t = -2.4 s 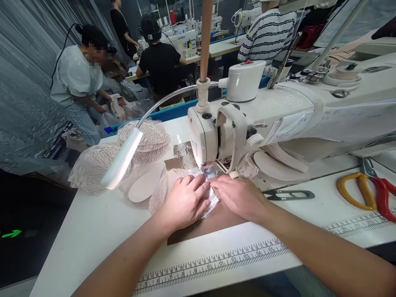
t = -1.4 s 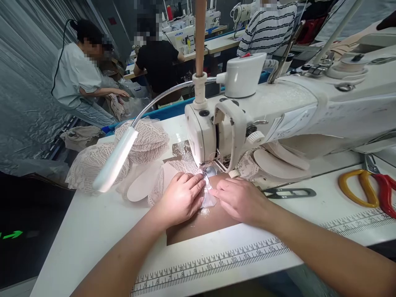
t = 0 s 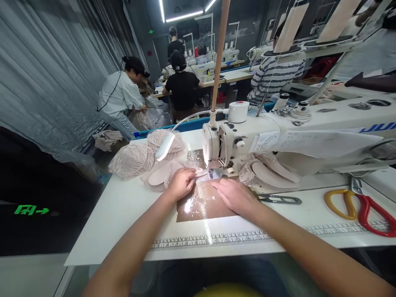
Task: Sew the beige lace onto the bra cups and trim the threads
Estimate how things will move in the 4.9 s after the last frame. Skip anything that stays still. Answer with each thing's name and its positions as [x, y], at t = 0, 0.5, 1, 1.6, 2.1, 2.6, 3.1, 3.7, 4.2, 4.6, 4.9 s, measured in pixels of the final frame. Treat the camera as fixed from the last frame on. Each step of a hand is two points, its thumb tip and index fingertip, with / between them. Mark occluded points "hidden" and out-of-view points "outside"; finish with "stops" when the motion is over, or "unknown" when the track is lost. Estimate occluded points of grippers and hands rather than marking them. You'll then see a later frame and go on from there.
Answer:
bra cup with beige lace: [177, 171] [179, 177] [203, 211] [210, 218] [204, 215] [205, 216] [206, 218] [212, 221] [214, 220] stops
black thread snips: [279, 199] [269, 197] [267, 197] [230, 190] [218, 185] [220, 191] [216, 192] [217, 192] [220, 190] stops
left hand: [196, 180]/[200, 180] [194, 184]/[197, 187] [198, 199]/[200, 185] [210, 198]/[209, 194] [208, 190]/[211, 193] [209, 193]/[212, 196] [209, 195]/[212, 197] [203, 194]/[207, 187] [202, 191]/[205, 185] [203, 189]/[205, 185] [203, 187]/[203, 182]
right hand: [222, 190]/[214, 188] [280, 207]/[265, 201] [279, 201]/[269, 197] [224, 192]/[219, 194] [217, 185]/[208, 184] [213, 194]/[209, 192] [211, 192]/[208, 189] [209, 194]/[212, 196] [211, 191]/[211, 194] [211, 191]/[221, 197] [212, 189]/[214, 196]

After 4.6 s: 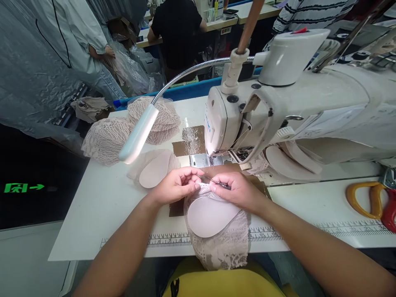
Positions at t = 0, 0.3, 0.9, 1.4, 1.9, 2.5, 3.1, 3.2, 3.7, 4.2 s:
bra cup with beige lace: [215, 223] [216, 221] [215, 219] [212, 216] [213, 216] [212, 216] [212, 217] [212, 215] [208, 213] [206, 207]
black thread snips: [223, 186] [225, 184] [224, 184] [224, 183] [226, 177] [224, 180] [225, 185] [225, 186] [229, 203] [225, 199]
left hand: [202, 186]/[204, 177] [201, 183]/[202, 173] [203, 182]/[204, 173] [201, 179]/[199, 182] [201, 177]/[205, 180] [203, 185]/[204, 176] [196, 188]/[197, 191] [193, 187]/[194, 190] [211, 183]/[214, 194] [201, 177]/[197, 183]
right hand: [211, 186]/[224, 194] [213, 183]/[214, 192] [213, 184]/[218, 194] [211, 183]/[214, 192] [215, 175]/[222, 188] [213, 183]/[215, 188] [216, 186]/[216, 189] [219, 184]/[217, 188] [226, 192]/[219, 194] [226, 190]/[217, 192]

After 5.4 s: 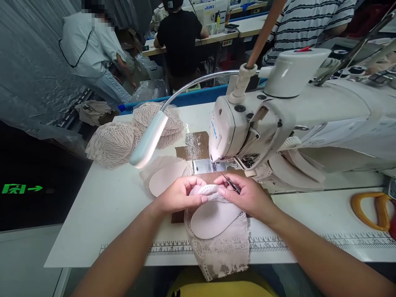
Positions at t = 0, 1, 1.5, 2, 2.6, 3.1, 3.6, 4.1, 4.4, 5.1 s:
black thread snips: [233, 186] [231, 187] [232, 186] [224, 193] [215, 189] [216, 189] [214, 188] [227, 189] [227, 190] [222, 192]
left hand: [209, 199]/[205, 193] [203, 187]/[192, 188] [205, 188]/[201, 191] [202, 184]/[200, 189] [206, 188]/[208, 192] [207, 189]/[210, 193] [208, 191]/[207, 199] [208, 194]/[203, 190] [213, 202]/[213, 191] [206, 187]/[209, 190]
right hand: [220, 189]/[217, 186] [226, 187]/[216, 177] [230, 186]/[218, 174] [225, 194]/[217, 180] [221, 193]/[211, 178] [222, 192]/[211, 179] [220, 193]/[210, 180] [223, 189]/[216, 172] [221, 189]/[213, 175] [221, 194]/[213, 179]

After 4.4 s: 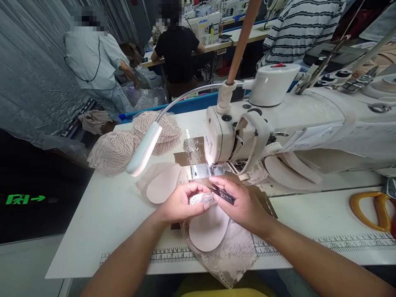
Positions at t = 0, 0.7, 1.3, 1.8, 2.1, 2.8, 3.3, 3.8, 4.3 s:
bra cup with beige lace: [215, 236] [212, 230] [211, 228] [212, 229] [213, 229] [212, 227] [214, 227] [215, 228] [218, 232]
left hand: [210, 207]/[210, 196] [203, 192]/[207, 194] [202, 191]/[206, 194] [205, 194]/[208, 199] [204, 193]/[209, 197] [204, 193]/[208, 196] [204, 193]/[208, 197] [207, 195]/[206, 202] [210, 199]/[207, 207]
right hand: [218, 193]/[209, 180] [218, 198]/[209, 184] [219, 195]/[210, 182] [218, 196]/[210, 182] [218, 196]/[210, 183] [218, 195]/[210, 182] [217, 195]/[211, 182] [218, 196]/[211, 186] [219, 198]/[228, 207]

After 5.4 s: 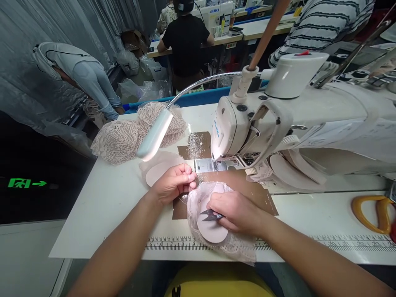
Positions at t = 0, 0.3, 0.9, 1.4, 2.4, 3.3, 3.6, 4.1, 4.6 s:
bra cup with beige lace: [214, 223] [214, 222] [211, 223] [211, 224] [211, 226] [224, 229] [223, 230] [212, 232] [212, 229]
black thread snips: [214, 215] [216, 211] [225, 198] [213, 182] [252, 185] [252, 196] [235, 193] [222, 190] [225, 184]
left hand: [197, 177]/[188, 175] [196, 176]/[191, 172] [195, 180]/[196, 175] [194, 181]/[195, 173] [185, 210]/[175, 219] [212, 194]/[208, 196] [213, 197]/[207, 201] [208, 197]/[202, 197] [197, 187]/[193, 190]
right hand: [222, 213]/[217, 216] [210, 218]/[209, 211] [218, 202]/[207, 191] [209, 186]/[204, 180] [245, 185]/[241, 175] [250, 198]/[240, 192] [226, 191]/[219, 191] [210, 197]/[216, 201] [214, 190]/[219, 197]

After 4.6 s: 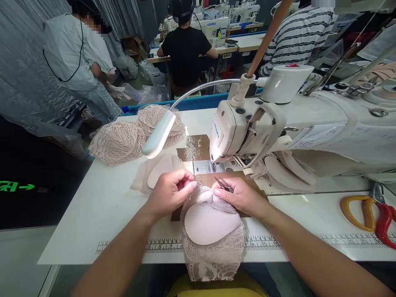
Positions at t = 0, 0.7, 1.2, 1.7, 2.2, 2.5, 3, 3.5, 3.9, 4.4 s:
bra cup with beige lace: [212, 229] [206, 227] [205, 226] [204, 222] stops
black thread snips: [224, 185] [221, 190] [221, 184] [216, 188] [211, 188] [210, 188] [208, 188] stops
left hand: [197, 186]/[193, 190] [209, 194]/[205, 207] [204, 194]/[204, 201] [205, 187]/[205, 194] [204, 187]/[206, 193] [204, 186]/[205, 193] [205, 187]/[202, 196] [204, 186]/[202, 195] [205, 187]/[202, 198] [206, 188]/[200, 201]
right hand: [214, 190]/[218, 197] [212, 190]/[217, 200] [214, 186]/[220, 195] [219, 192]/[212, 181] [218, 191]/[211, 179] [217, 191]/[210, 180] [218, 191]/[207, 180] [218, 192]/[207, 181] [218, 191]/[207, 181] [217, 191]/[205, 183]

